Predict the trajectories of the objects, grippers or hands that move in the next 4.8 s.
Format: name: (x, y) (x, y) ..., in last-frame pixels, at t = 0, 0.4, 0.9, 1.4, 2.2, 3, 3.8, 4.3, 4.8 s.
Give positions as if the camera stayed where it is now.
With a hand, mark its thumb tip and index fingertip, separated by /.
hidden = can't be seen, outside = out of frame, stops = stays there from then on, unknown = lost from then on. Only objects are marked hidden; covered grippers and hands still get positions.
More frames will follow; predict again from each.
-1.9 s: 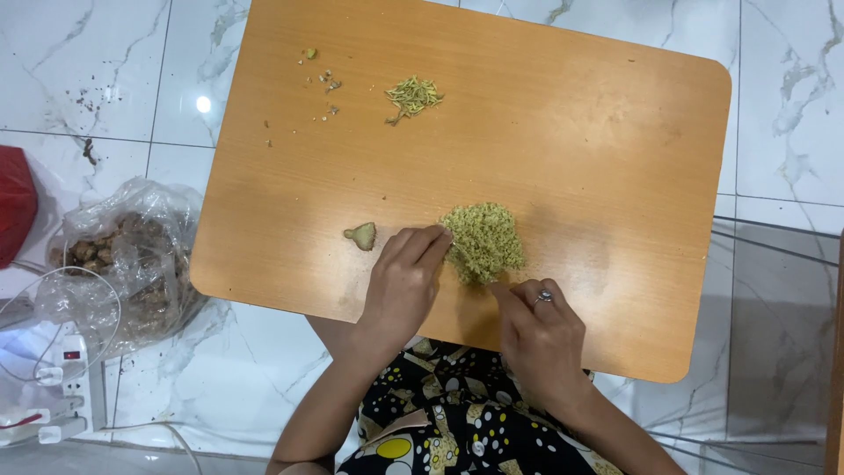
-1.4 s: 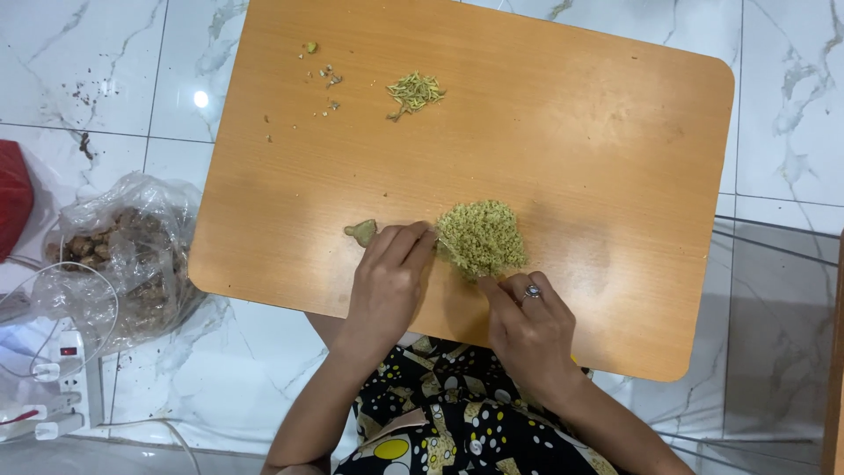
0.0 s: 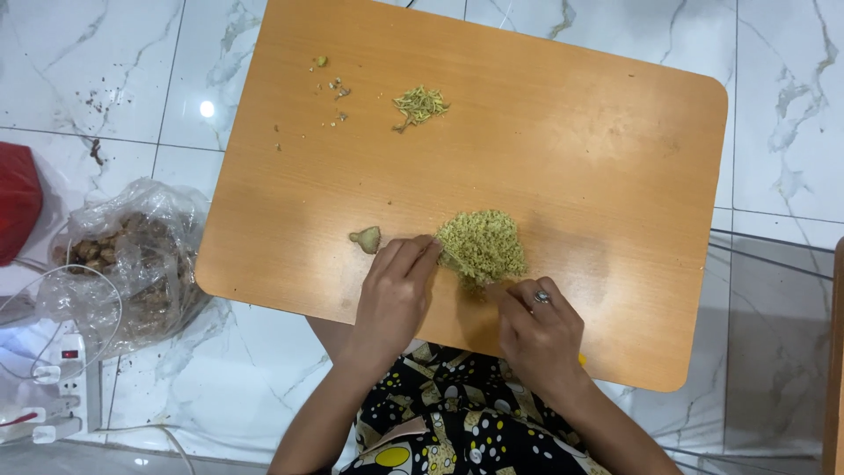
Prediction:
knife with yellow handle: (500, 292) (525, 285) (544, 281) (540, 271) (530, 263) (532, 274) (527, 275) (533, 282) (529, 288)
left hand: (430, 262)/(437, 242) (447, 257)/(460, 237) (458, 245)/(476, 234) (449, 255)/(457, 252) (436, 262)/(447, 269) (434, 272)/(450, 274) (440, 272)/(454, 277) (440, 276)/(455, 281) (437, 281)/(454, 286)
right hand: (511, 298)/(487, 285) (535, 289)/(511, 281) (551, 278)/(525, 279) (541, 263)/(526, 271) (534, 252)/(521, 267) (541, 261)/(523, 276) (534, 266)/(518, 275) (544, 271)/(523, 285) (542, 281)/(523, 291)

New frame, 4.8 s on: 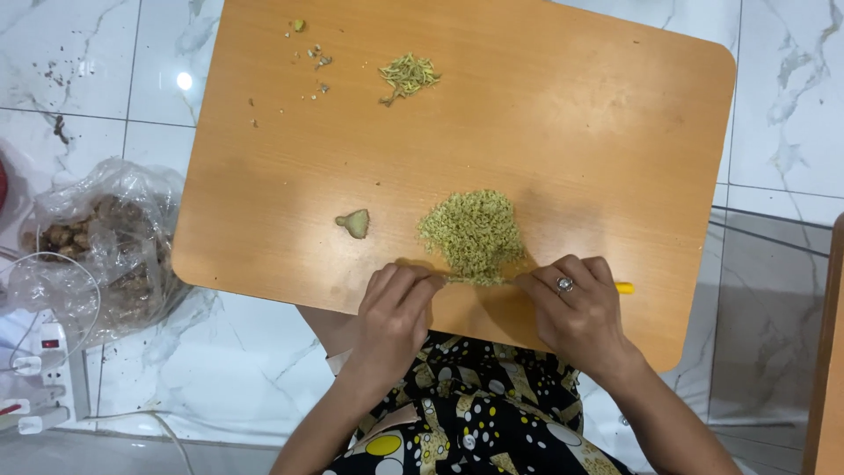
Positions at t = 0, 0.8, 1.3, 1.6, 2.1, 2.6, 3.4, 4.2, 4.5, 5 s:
knife with yellow handle: (526, 281) (525, 189) (527, 223) (527, 248) (527, 258) (517, 259) (508, 226) (494, 215) (493, 210) (485, 202)
left hand: (431, 274)/(449, 279) (432, 191)/(446, 186) (425, 219)/(443, 213) (429, 244)/(445, 243) (427, 250)/(442, 252) (427, 258)/(441, 261) (420, 258)/(435, 255) (420, 252)/(431, 254) (416, 263)/(430, 257) (420, 265)/(429, 249)
right hand: (539, 274)/(519, 283) (523, 191)/(519, 188) (523, 219)/(521, 221) (531, 243)/(514, 246) (536, 249)/(519, 257) (525, 250)/(509, 259) (509, 217)/(503, 235) (493, 201)/(494, 219) (495, 197)/(492, 214) (494, 205)/(480, 201)

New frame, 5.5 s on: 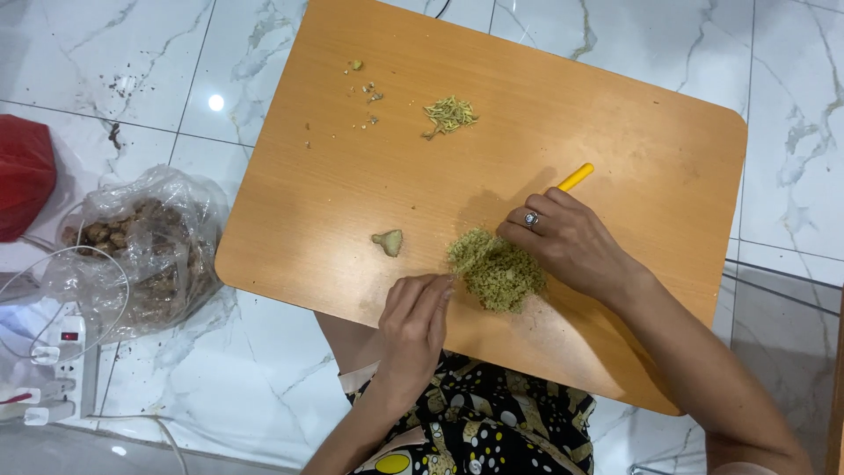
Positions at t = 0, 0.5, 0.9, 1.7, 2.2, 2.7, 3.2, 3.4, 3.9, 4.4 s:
knife with yellow handle: (512, 228) (513, 231) (509, 229) (516, 235) (519, 233) (537, 244) (543, 254) (540, 257) (562, 261) (557, 288)
left hand: (447, 291)/(451, 274) (449, 293)/(454, 276) (449, 284)/(457, 280) (445, 285)/(458, 282) (441, 281)/(456, 278) (450, 274)/(463, 270) (450, 273)/(463, 271) (459, 274)/(468, 276) (466, 268)/(479, 268) (472, 267)/(482, 267)
right hand: (517, 238)/(503, 231) (517, 238)/(502, 232) (506, 227)/(506, 237) (517, 231)/(516, 243) (517, 231)/(516, 243) (535, 237)/(533, 248) (543, 242)/(542, 260) (544, 243)/(540, 262) (566, 251)/(558, 264) (564, 275)/(551, 282)

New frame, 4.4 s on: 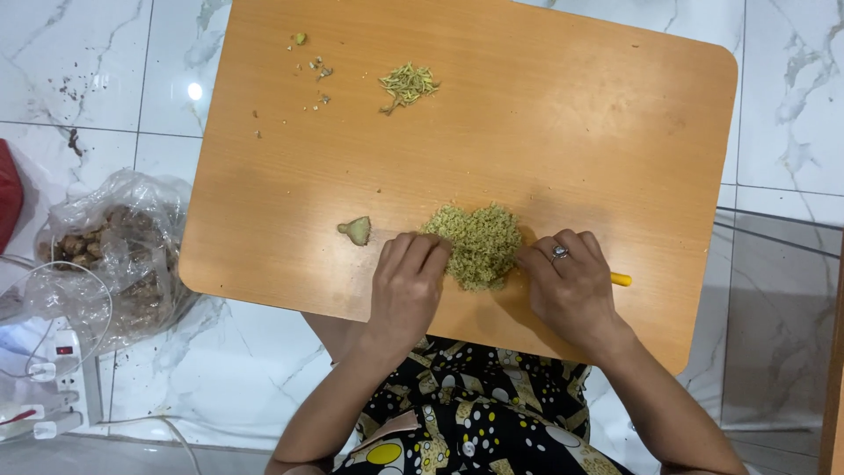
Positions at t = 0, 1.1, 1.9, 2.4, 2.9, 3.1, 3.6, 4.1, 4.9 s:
knife with yellow handle: (527, 261) (526, 263) (523, 280) (536, 283) (527, 287) (530, 283) (526, 275) (520, 280) (512, 281)
left hand: (440, 247)/(451, 246) (443, 248)/(450, 249) (437, 258)/(447, 262) (437, 265)/(450, 270) (439, 268)/(452, 273) (439, 266)/(451, 273) (435, 261)/(447, 263) (421, 257)/(436, 259) (428, 257)/(433, 262)
right hand: (531, 247)/(520, 256) (533, 250)/(520, 262) (526, 265)/(518, 280) (547, 271)/(533, 286) (534, 274)/(519, 287) (531, 271)/(524, 284) (526, 261)/(520, 273) (524, 264)/(510, 277) (511, 267)/(499, 277)

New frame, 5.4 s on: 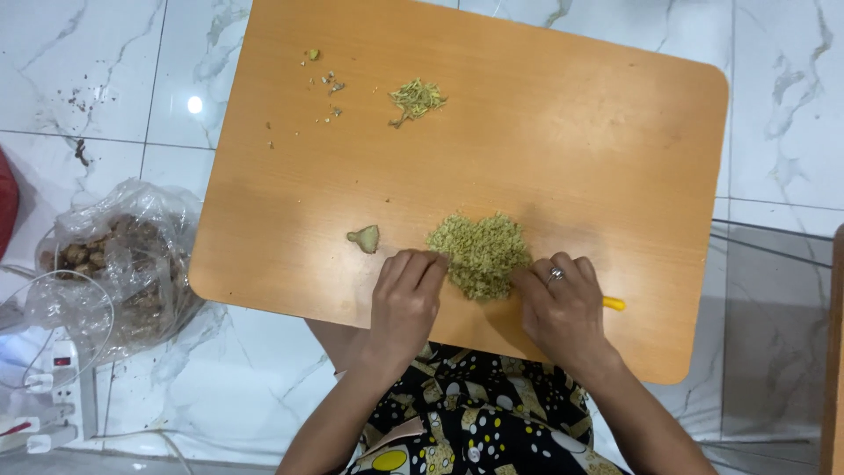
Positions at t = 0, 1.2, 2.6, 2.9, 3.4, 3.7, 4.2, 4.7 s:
knife with yellow handle: (524, 280) (536, 228) (503, 218) (471, 187) (480, 205) (509, 231) (528, 248) (504, 300)
left hand: (441, 260)/(447, 261) (463, 288)/(472, 272) (438, 283)/(448, 273) (410, 259)/(422, 255) (410, 257)/(422, 250) (427, 266)/(440, 261) (436, 267)/(450, 263) (441, 266)/(453, 244)
right hand: (530, 270)/(513, 276) (535, 240)/(528, 231) (499, 226)/(493, 219) (465, 184)/(472, 192) (474, 204)/(480, 208) (508, 226)/(512, 237) (536, 245)/(522, 250) (509, 308)/(505, 300)

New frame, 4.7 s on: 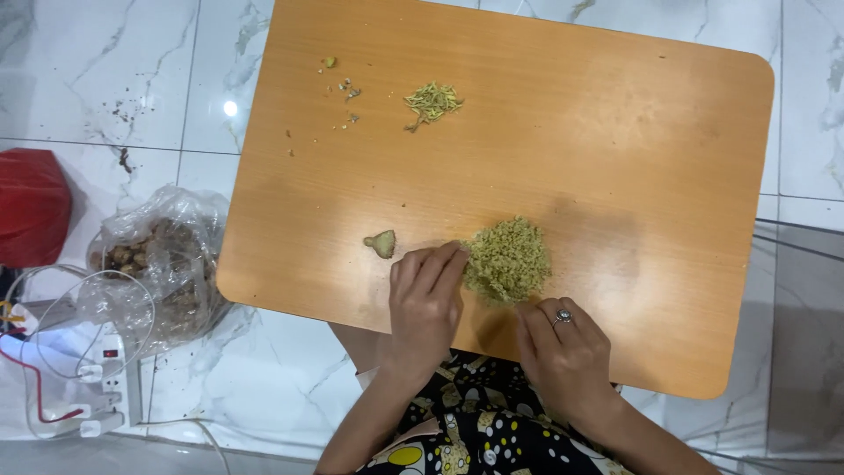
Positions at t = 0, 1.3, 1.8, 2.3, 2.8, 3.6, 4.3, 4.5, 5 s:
knife with yellow handle: (520, 305) (521, 295) (513, 288) (508, 297) (516, 298) (533, 305) (522, 287) (522, 291) (528, 308)
left hand: (453, 268)/(465, 246) (455, 263)/(472, 224) (454, 253)/(473, 216) (446, 250)/(465, 222) (462, 254)/(467, 227) (459, 253)/(486, 222) (465, 242)/(491, 224) (466, 244)/(490, 224) (475, 257)/(489, 224)
right hand: (525, 313)/(520, 306) (520, 298)/(516, 289) (520, 290)/(514, 286) (515, 300)/(509, 290) (531, 301)/(527, 292) (535, 306)/(528, 296) (522, 284)/(519, 288) (521, 289)/(523, 283) (538, 330)/(539, 312)

